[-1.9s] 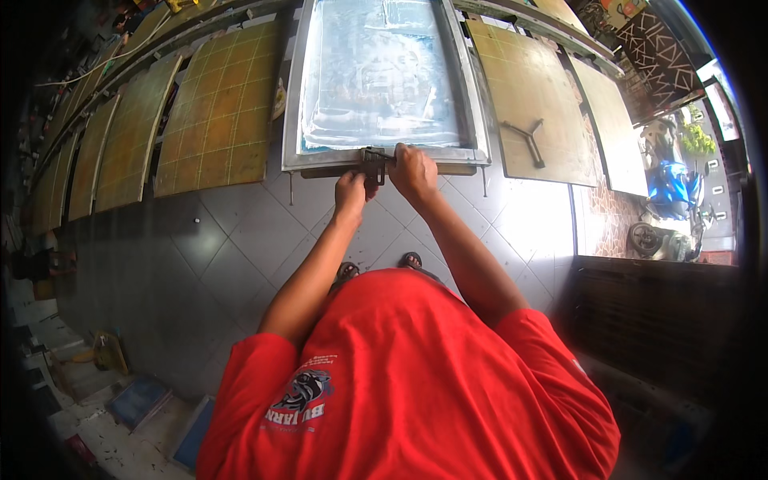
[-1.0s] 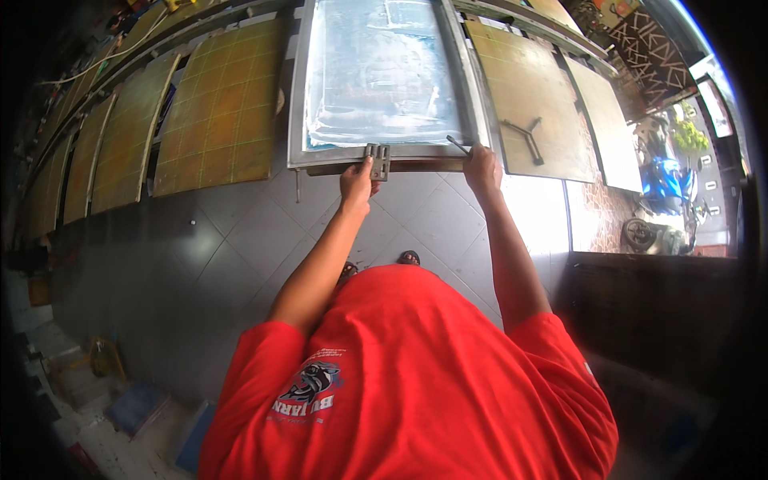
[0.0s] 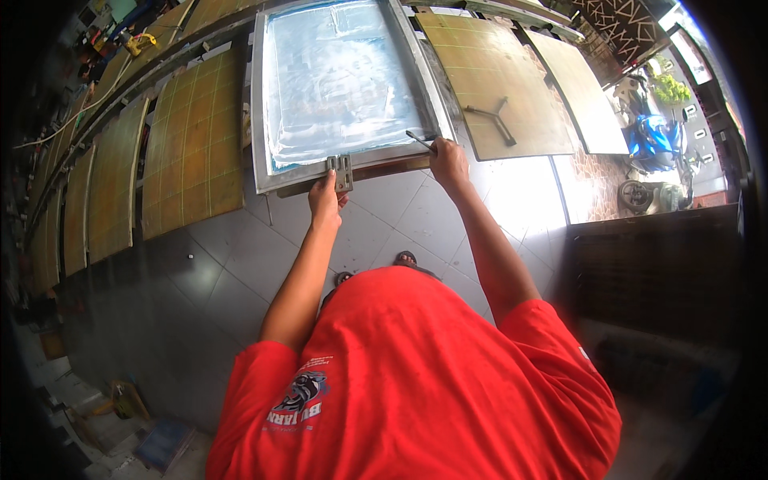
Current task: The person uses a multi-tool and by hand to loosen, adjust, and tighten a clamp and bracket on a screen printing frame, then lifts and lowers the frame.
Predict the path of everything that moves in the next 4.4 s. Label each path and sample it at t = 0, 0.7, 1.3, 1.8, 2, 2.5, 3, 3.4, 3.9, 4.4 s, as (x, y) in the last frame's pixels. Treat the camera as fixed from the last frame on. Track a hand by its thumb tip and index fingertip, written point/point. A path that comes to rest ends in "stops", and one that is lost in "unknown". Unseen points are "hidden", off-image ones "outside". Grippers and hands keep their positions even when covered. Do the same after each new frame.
small metal wrench: (421, 142) (426, 140) (422, 145) (417, 143) (420, 146) (435, 143) (441, 146) (421, 159) (436, 149) (425, 142)
left hand: (333, 170)/(335, 176) (333, 170)/(335, 176) (331, 173)/(333, 180) (348, 176)/(328, 173) (352, 172)/(332, 158) (350, 172)/(330, 158) stops
right hand: (439, 151)/(437, 151) (435, 150)/(440, 152) (431, 151)/(436, 153) (426, 150)/(431, 152) (432, 151)/(437, 152) (436, 149)/(443, 146) (442, 152)/(445, 146) (434, 172)/(431, 169) (445, 163)/(447, 161) (423, 155)/(439, 153)

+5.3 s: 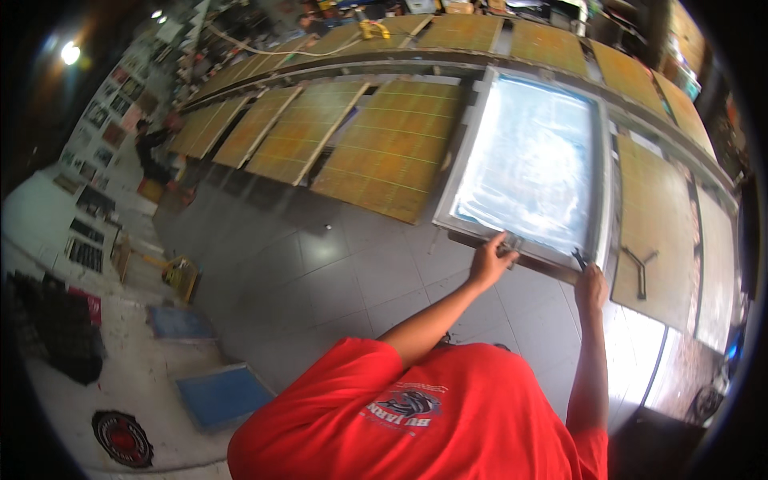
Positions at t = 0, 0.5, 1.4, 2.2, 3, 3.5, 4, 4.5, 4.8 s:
slotted metal bracket: (511, 246) (512, 244) (514, 245) (515, 246) (514, 247) (519, 244) (521, 246) (529, 255) (538, 262)
left hand: (517, 254)/(504, 232) (517, 253)/(505, 231) (517, 255)/(507, 234) (516, 260)/(505, 229) (519, 265)/(503, 229) (523, 272)/(506, 231) (528, 267)/(507, 231) (531, 276)/(518, 243) (543, 281)/(530, 248)

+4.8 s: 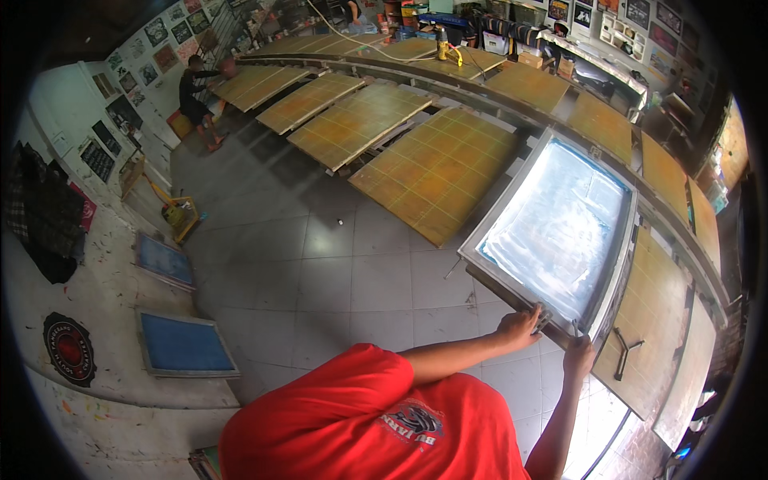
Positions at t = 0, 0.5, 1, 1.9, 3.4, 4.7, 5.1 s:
small metal wrench: (576, 330) (576, 328) (574, 325) (576, 328) (574, 331) (573, 357) (575, 336)
left hand: (537, 337)/(535, 303) (538, 336)/(536, 303) (539, 335)/(537, 303) (537, 336)/(538, 305) (536, 332)/(537, 306) (555, 351)/(570, 333) (551, 353)/(568, 335)

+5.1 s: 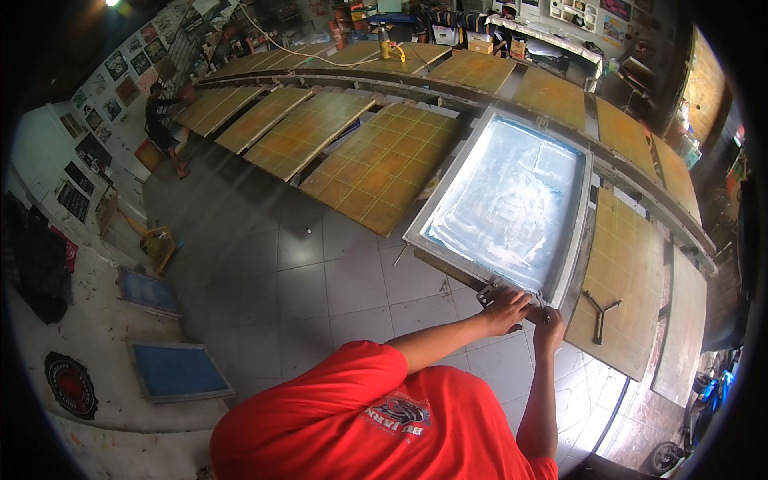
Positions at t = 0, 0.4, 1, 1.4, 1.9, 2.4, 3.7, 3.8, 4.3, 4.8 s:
small metal wrench: (541, 305) (547, 301) (534, 301) (536, 299) (535, 300) (537, 299) (555, 306) (550, 306) (541, 299) (519, 306)
left hand: (519, 325)/(533, 304) (517, 326)/(528, 305) (520, 325)/(530, 305) (525, 322)/(530, 305) (524, 321)/(530, 306) (521, 320)/(529, 305) (514, 318)/(529, 299) (514, 319)/(529, 300) (512, 318)/(527, 300) (514, 306)/(519, 295)
right hand: (540, 313)/(546, 309) (544, 309)/(549, 308) (538, 310)/(539, 310) (538, 310)/(540, 310) (537, 312)/(540, 312) (536, 311)/(541, 313) (550, 321)/(555, 318) (547, 316)/(552, 315) (540, 309)/(545, 310) (521, 310)/(518, 310)

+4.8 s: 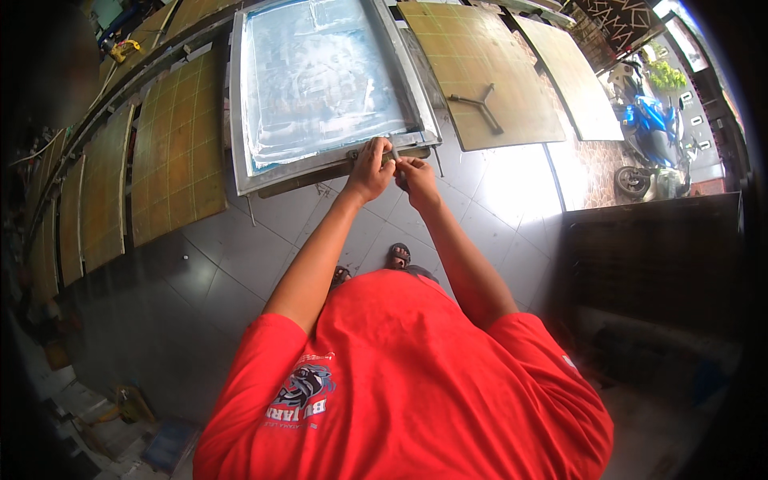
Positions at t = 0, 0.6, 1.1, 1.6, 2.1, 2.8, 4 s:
small metal wrench: (396, 157) (387, 144) (385, 142) (430, 129) (426, 129) (381, 157) (379, 157)
left hand: (391, 161)/(387, 148) (389, 160)/(387, 151) (390, 159)/(386, 154) (382, 157)/(383, 153) (379, 145)/(382, 141) (327, 139)/(332, 139) (350, 168)/(340, 175)
right hand: (401, 158)/(398, 161) (388, 154)/(382, 163) (391, 154)/(385, 167) (426, 143)/(431, 148) (419, 145)/(427, 147) (372, 172)/(371, 180) (375, 172)/(373, 181)

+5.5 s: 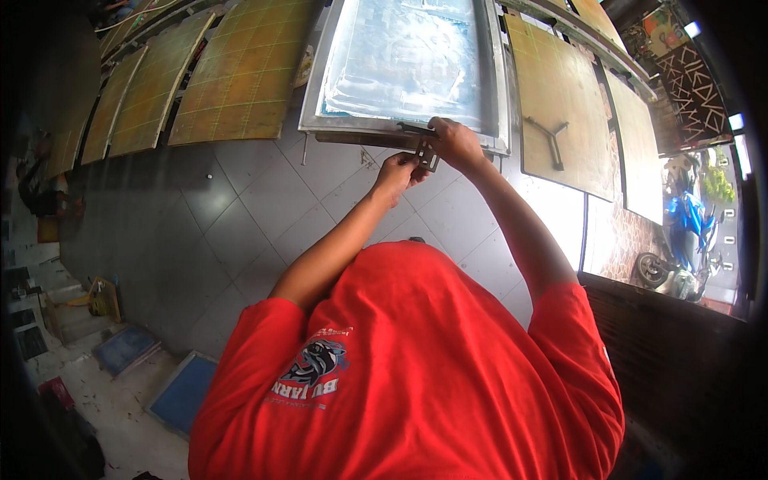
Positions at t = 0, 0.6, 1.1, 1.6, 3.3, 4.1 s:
small metal wrench: (418, 130) (430, 146) (433, 148) (434, 150) hidden (401, 93)
right hand: (432, 135)/(437, 131) (440, 165)/(442, 162) (442, 162)/(442, 155) (441, 165)/(439, 158) (393, 125)/(389, 125) (424, 96)/(429, 95)

